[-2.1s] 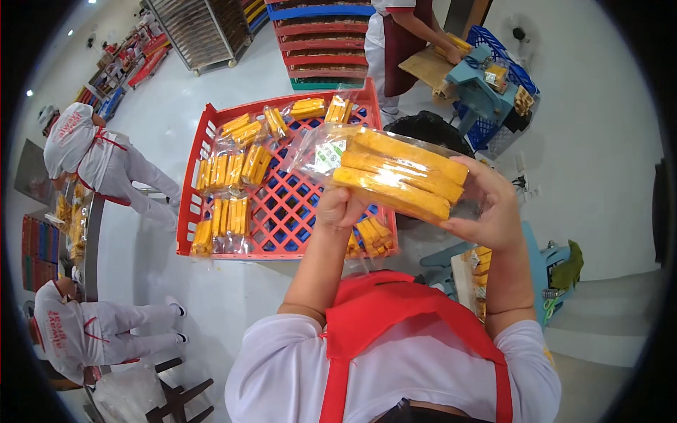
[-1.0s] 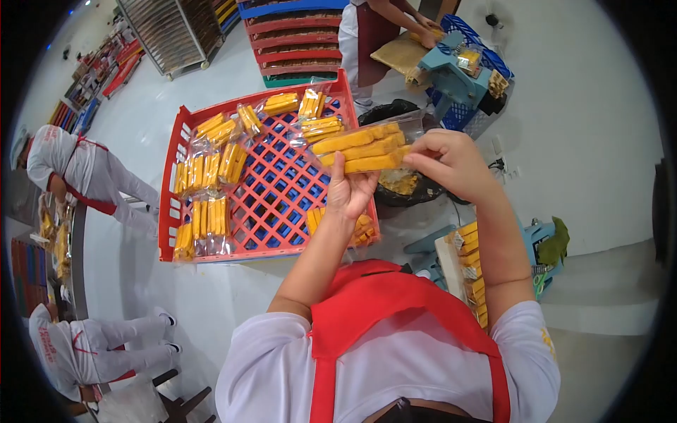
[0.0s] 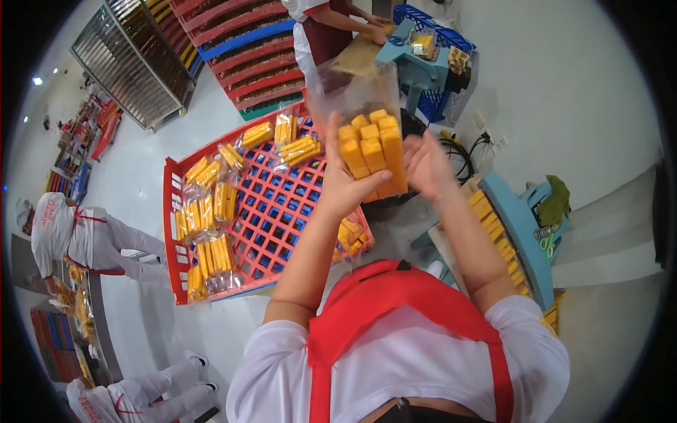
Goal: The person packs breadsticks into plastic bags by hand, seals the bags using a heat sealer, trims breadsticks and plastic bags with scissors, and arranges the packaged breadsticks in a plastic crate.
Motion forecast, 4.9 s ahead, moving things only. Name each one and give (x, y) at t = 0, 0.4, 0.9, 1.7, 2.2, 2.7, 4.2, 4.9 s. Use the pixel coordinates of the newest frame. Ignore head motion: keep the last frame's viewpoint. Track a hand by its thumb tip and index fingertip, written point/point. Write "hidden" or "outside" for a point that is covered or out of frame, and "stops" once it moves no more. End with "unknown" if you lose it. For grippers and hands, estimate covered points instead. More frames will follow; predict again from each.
clear bag of breadsticks: (372, 153) (371, 146) (369, 200) (375, 167) (374, 157) (394, 182) (280, 254) (297, 251)
left hand: (389, 176)/(336, 116) (392, 173)/(339, 117) (345, 175)/(359, 147) (404, 191)/(346, 135) (384, 183)/(348, 124) (369, 147)/(396, 140) (256, 231)/(271, 228) (257, 251)/(256, 248)
right hand: (428, 128)/(406, 139) (412, 149)/(380, 145) (411, 147)/(371, 152) (415, 138)/(377, 134) (428, 146)/(381, 144) (386, 127)/(387, 97) (282, 260)/(282, 225) (316, 270)/(315, 264)

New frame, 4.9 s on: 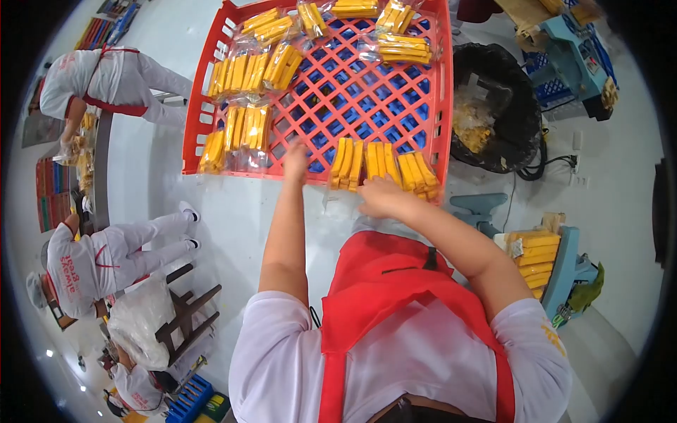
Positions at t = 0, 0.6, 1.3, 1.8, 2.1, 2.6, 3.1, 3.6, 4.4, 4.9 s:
clear bag of breadsticks: (256, 127) (258, 126) (239, 114) (546, 127) (590, 144) (589, 142) (556, 158) (565, 284) (604, 203) (591, 185)
left hand: (302, 146)/(301, 141) (257, 142)/(263, 145) (221, 91)/(214, 90) (569, 22)/(579, 17) unknown
right hand: (365, 208)/(366, 196) (393, 194)/(391, 171) (411, 168)/(405, 159) (562, 151)/(509, 133) (588, 175)/(565, 149) (590, 201)/(573, 160) (568, 214)/(554, 181) (603, 289)/(608, 262) (572, 312)/(577, 312) (557, 313)/(567, 310)

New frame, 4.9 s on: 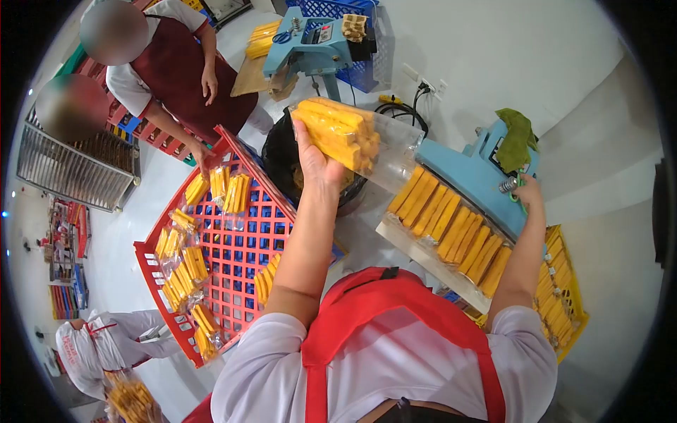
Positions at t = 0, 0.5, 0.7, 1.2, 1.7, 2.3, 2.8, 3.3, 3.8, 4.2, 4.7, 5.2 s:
clear bag of breadsticks: (336, 134) (275, 126) (283, 118) (303, 121) (294, 124) (280, 124) (238, 135) (221, 138) (204, 141) (190, 144) (149, 230) (175, 261)
green-handled scissors: (518, 186) (535, 193) (502, 182) (409, 194) (366, 167) (344, 159) (332, 137) (298, 146) (304, 146) (326, 133) (409, 155) (523, 176)
left hand: (294, 120)/(317, 105) (233, 123)/(253, 102) (238, 116)/(257, 96) (260, 110)/(282, 94) (254, 112)/(274, 98) (245, 115)/(264, 102) (210, 135)/(222, 123) unknown
right hand: (514, 189)/(520, 173) (530, 218)/(535, 187) (505, 211)/(504, 174) (431, 215)/(416, 180) (379, 187)/(372, 150) (359, 177)/(346, 145) (357, 152)/(336, 130) (329, 156)/(304, 137) (336, 149)/(314, 138) (354, 135)/(337, 125) (409, 162)/(409, 134) (520, 178)/(529, 169)

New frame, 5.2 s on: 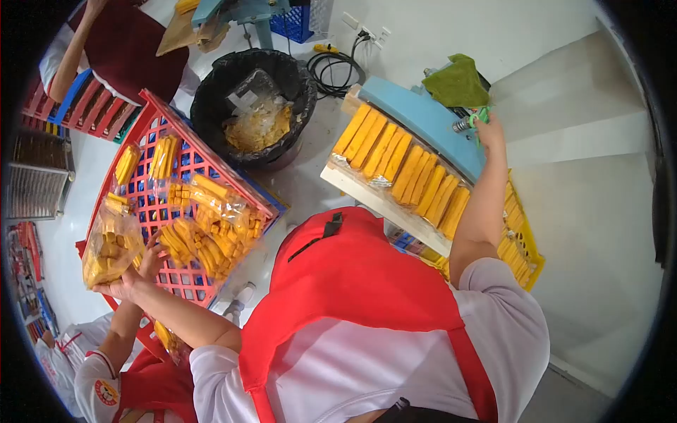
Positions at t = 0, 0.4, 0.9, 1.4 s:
clear bag of breadsticks: (111, 252) (111, 276) (118, 296) (128, 246)
green-handled scissors: (478, 116) (473, 125) (476, 124) (432, 161)
left hand: (92, 287)/(91, 257) (99, 320)/(92, 293) (110, 337)/(102, 311) (107, 278)/(108, 248)
right hand: (475, 118)/(483, 110) (472, 129)/(480, 119) (479, 125)/(484, 119) (310, 106)/(306, 83)

